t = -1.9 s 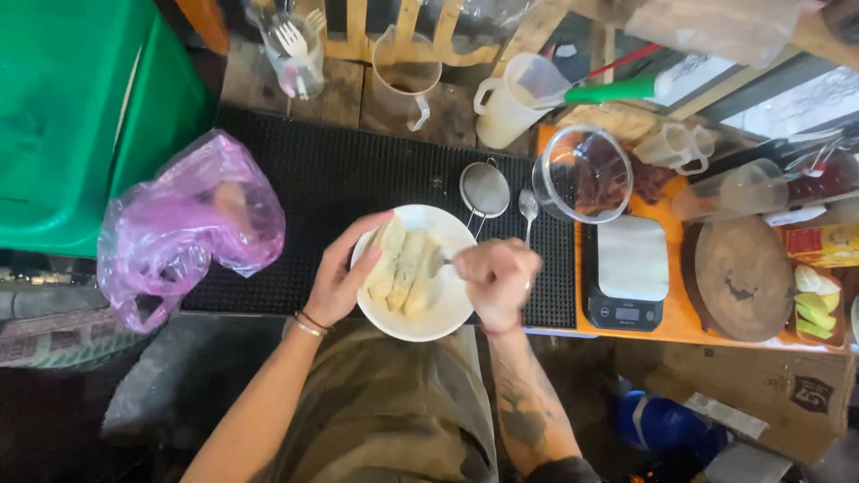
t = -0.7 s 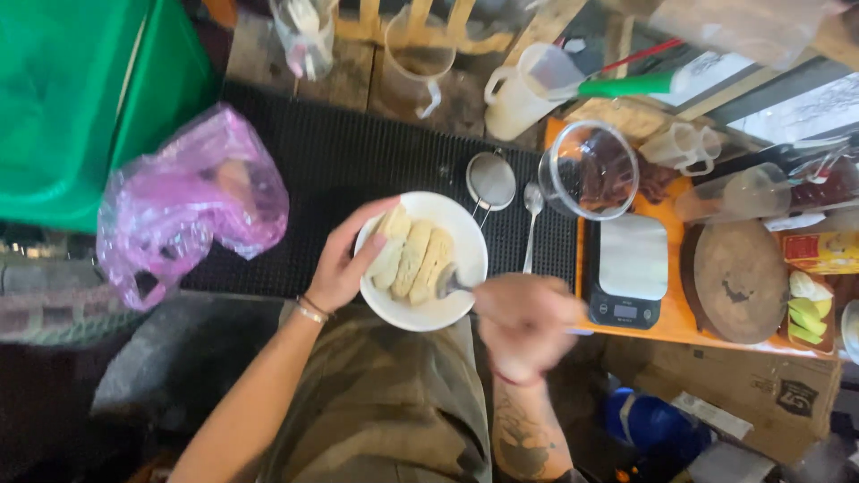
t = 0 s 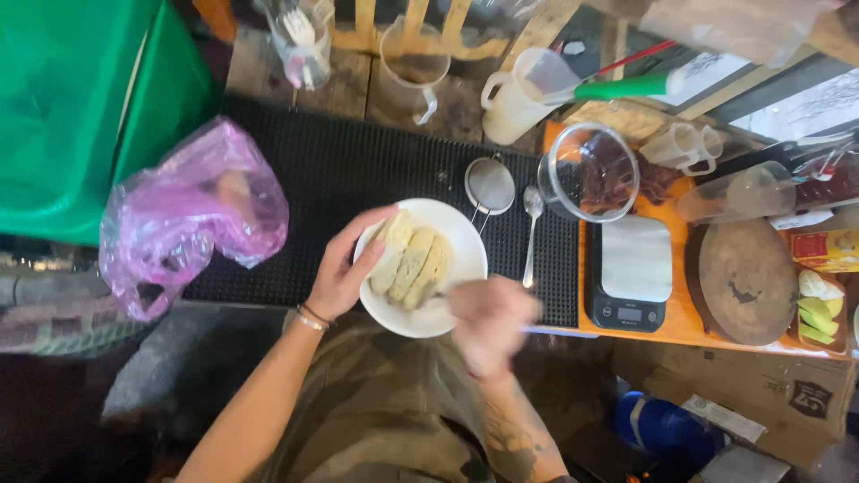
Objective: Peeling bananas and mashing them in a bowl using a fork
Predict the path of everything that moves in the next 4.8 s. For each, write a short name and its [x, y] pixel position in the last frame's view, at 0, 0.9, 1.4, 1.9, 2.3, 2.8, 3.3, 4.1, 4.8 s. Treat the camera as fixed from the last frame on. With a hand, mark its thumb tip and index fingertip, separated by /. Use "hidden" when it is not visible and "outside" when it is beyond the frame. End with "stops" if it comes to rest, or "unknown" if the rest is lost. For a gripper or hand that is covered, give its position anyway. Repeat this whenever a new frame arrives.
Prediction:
metal fork: [450, 295] [474, 286] [471, 284] [440, 271] [435, 261] [486, 247] [463, 245] [494, 232] [468, 229]
right hand: [503, 286]/[475, 325] [572, 303]/[514, 328] [585, 304]/[507, 312] [469, 231]/[472, 242] [594, 228]/[546, 257] [574, 209]/[545, 237] [522, 198]/[507, 232] [573, 180]/[524, 233] [526, 148]/[501, 206]

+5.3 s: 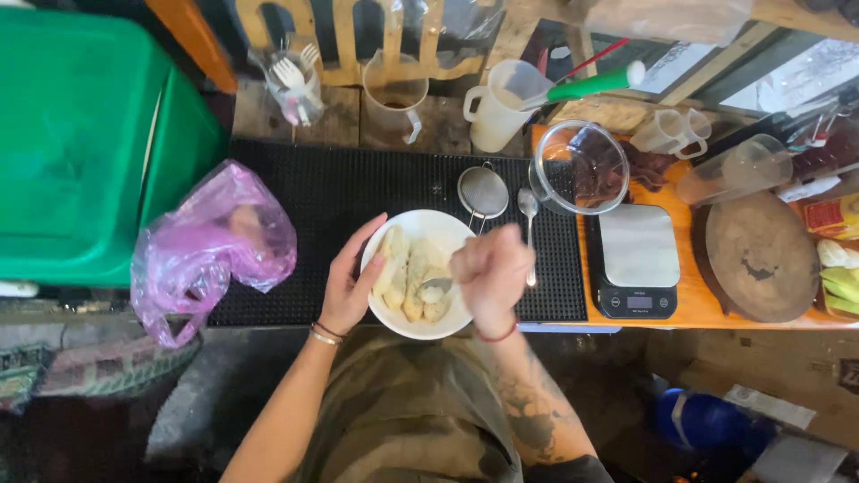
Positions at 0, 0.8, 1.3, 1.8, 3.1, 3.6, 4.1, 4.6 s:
metal fork: [451, 280] [450, 287] [460, 273] [461, 284] [464, 278] [443, 284] [467, 266] [453, 272]
right hand: [518, 225]/[490, 272] [485, 273]/[473, 289] [513, 272]/[498, 295] [544, 272]/[512, 304] [551, 272]/[524, 311] [511, 256]/[501, 298] [563, 268]/[532, 301] [502, 251]/[493, 280]

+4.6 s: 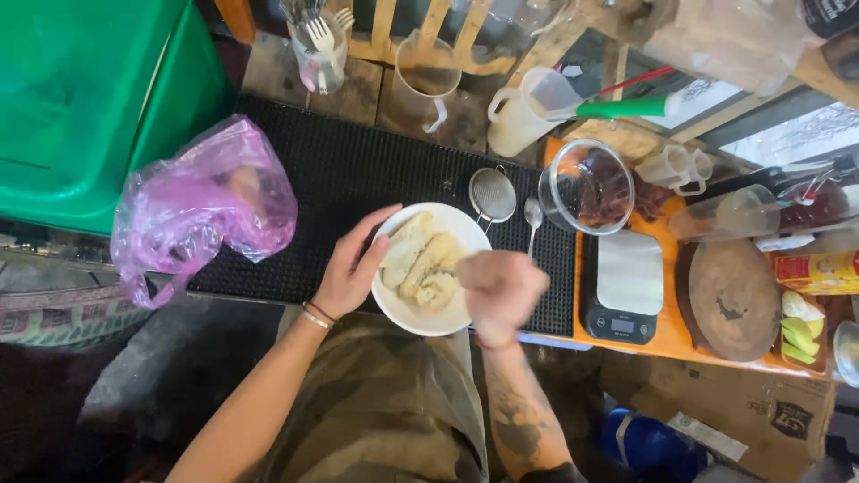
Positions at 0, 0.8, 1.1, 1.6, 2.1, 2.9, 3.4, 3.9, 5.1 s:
metal fork: [455, 274] [491, 279] [491, 278] [490, 244] [454, 292] [481, 299] [446, 298] [489, 274] [485, 298]
left hand: [382, 238]/[398, 208] [370, 268]/[375, 227] [403, 292]/[377, 231] [417, 360]/[385, 217] [411, 357]/[383, 219] [419, 349]/[391, 217] stops
right hand: [507, 260]/[493, 287] [567, 268]/[531, 300] [526, 253]/[519, 305] [581, 223]/[529, 248] [515, 289]/[482, 315] [555, 326]/[528, 355] [490, 299]/[484, 312] [572, 289]/[534, 308] [568, 338]/[552, 343]

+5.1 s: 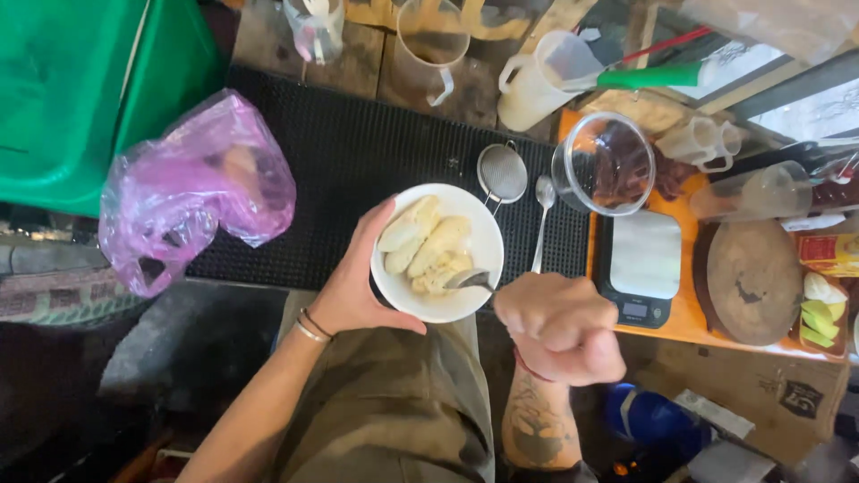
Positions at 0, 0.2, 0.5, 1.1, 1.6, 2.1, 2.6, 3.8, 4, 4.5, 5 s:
metal fork: [490, 287] [471, 277] [463, 271] [471, 259] [477, 232] [440, 282] [451, 277] [509, 272] stops
right hand: [578, 331]/[560, 334] [554, 293]/[528, 312] [523, 276]/[508, 310] [559, 241]/[515, 278] [573, 192]/[517, 222] [549, 282]/[492, 303] [484, 272]/[495, 305] [635, 277]/[584, 295] [634, 280]/[582, 297] [625, 278]/[574, 296] [622, 280]/[573, 298]

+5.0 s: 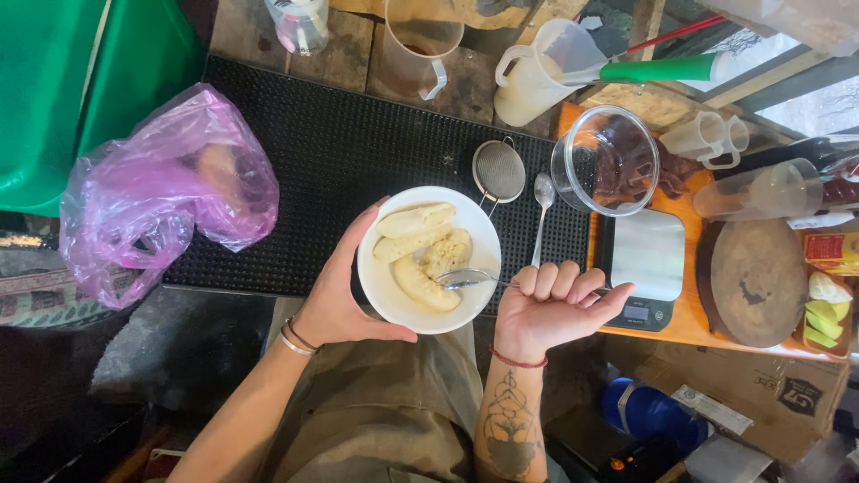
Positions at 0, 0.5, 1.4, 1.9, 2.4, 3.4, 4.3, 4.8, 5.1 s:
metal fork: [505, 282] [504, 282] [508, 280] [501, 279] [507, 280] [506, 286] [516, 325] [533, 321] [522, 290]
left hand: [415, 341]/[373, 210] [416, 341]/[373, 208] [418, 342]/[375, 208] [417, 340]/[376, 207] [416, 341]/[377, 208] [419, 343]/[380, 207] [425, 340]/[423, 337] [250, 363]/[241, 366] [172, 444]/[109, 418]
right hand: [627, 288]/[575, 306] [627, 283]/[573, 303] [626, 278]/[576, 299] [619, 273]/[571, 295] [627, 278]/[576, 298] [628, 277]/[580, 301] [693, 333]/[612, 352] [706, 333]/[628, 348] [686, 289]/[611, 315]

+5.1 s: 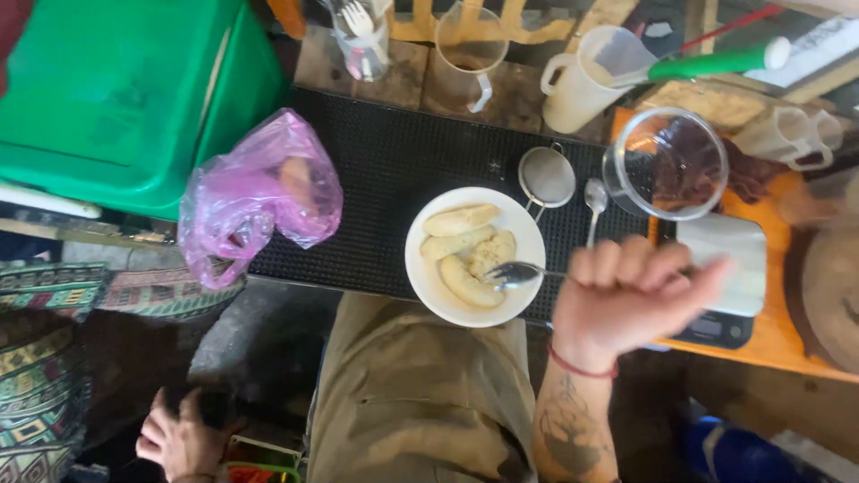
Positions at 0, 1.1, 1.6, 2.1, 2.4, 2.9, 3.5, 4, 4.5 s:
metal fork: [553, 274] [469, 277] [553, 288] [507, 283] [500, 279] [528, 287] [514, 282] [477, 279] [515, 279]
left hand: [247, 422]/[202, 392] [362, 291]/[358, 270] [425, 229]/[432, 187] [416, 228]/[433, 192] [410, 236]/[436, 207] [415, 235]/[438, 207] [417, 239]/[437, 211] [407, 234]/[436, 209] [400, 231]/[437, 209]
right hand: [723, 268]/[647, 300] [535, 253]/[530, 297] [596, 303]/[602, 297] [570, 283]/[583, 271] [560, 267]/[531, 310] [565, 332]/[607, 352] [586, 262]/[589, 319] [534, 293]/[524, 317] [556, 319]/[554, 326]

